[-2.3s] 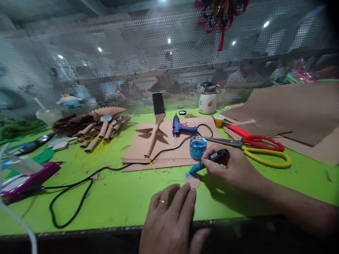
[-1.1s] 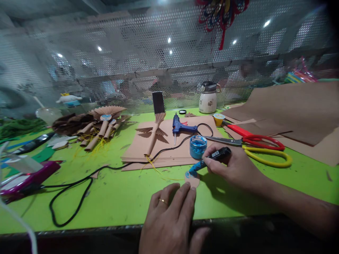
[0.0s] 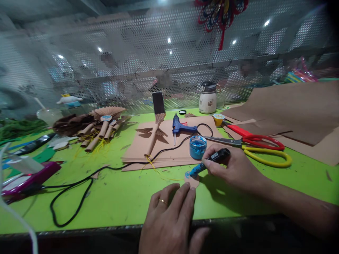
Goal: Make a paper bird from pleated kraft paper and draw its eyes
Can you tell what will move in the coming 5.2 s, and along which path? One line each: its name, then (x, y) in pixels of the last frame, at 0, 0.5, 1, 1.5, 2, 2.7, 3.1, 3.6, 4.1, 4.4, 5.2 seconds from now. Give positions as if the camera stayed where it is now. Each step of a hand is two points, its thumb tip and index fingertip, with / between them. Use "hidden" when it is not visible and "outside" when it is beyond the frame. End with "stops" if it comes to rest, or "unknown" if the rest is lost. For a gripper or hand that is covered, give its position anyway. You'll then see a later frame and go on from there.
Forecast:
black marker with blue paint-covered tip: (209, 162) (209, 162) (209, 163) (210, 161) (210, 163) (209, 164) (209, 165) (218, 150) (211, 132) (200, 133) (209, 154)
left hand: (201, 223)/(196, 189) (201, 223)/(196, 189) (201, 225)/(196, 189) (202, 222)/(197, 189) (202, 221)/(196, 188) (202, 221)/(197, 188) (202, 224)/(196, 188) (202, 224)/(195, 188) (206, 227)/(197, 190) (207, 229)/(197, 190) (205, 225)/(197, 189)
right hand: (205, 161)/(206, 163) (205, 161)/(205, 164) (205, 161)/(206, 165) (205, 160)/(206, 164) (205, 163)/(206, 166) (204, 163)/(206, 167) (204, 164)/(206, 167) (212, 149)/(214, 151) (205, 132)/(208, 135) (195, 135)/(201, 139) (204, 150)/(207, 155)

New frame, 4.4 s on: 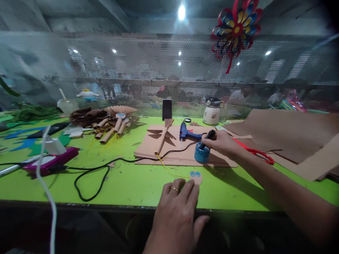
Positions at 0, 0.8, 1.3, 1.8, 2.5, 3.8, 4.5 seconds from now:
black marker with blue paint-covered tip: (207, 139) (215, 156) (213, 161) (212, 162) (214, 159) stops
right hand: (203, 140)/(207, 145) (211, 152)/(213, 156) (209, 159)/(212, 164) (208, 160)/(209, 165) (210, 158)/(212, 163) (207, 156)/(211, 169) (207, 155)/(210, 164)

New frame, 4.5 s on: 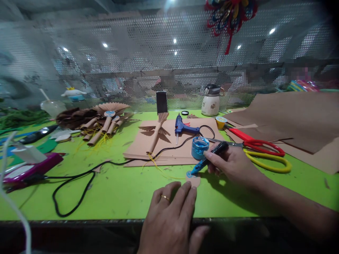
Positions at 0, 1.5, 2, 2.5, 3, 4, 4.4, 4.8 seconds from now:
right hand: (204, 153)/(208, 164) (207, 157)/(213, 163) (204, 155)/(212, 167) (205, 153)/(214, 166) stops

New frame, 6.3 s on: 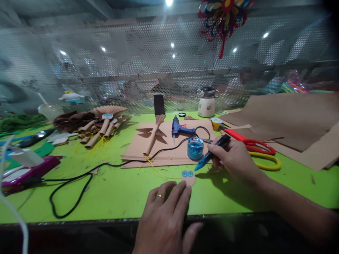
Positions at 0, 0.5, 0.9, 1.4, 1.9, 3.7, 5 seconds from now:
black marker with blue paint-covered tip: (212, 152) (219, 134) (216, 134) (213, 134) (210, 135) (207, 129) (209, 156)
left hand: (196, 219)/(192, 187) (196, 217)/(194, 187) (197, 222)/(193, 187) (198, 224)/(192, 187) (210, 237)/(193, 193) (196, 205)/(201, 196) (201, 208)/(201, 195)
right hand: (206, 145)/(212, 155) (219, 129)/(216, 132) (219, 127)/(215, 132) (216, 131)/(212, 132) (205, 131)/(208, 137) (204, 126)/(205, 132) (209, 153)/(208, 154)

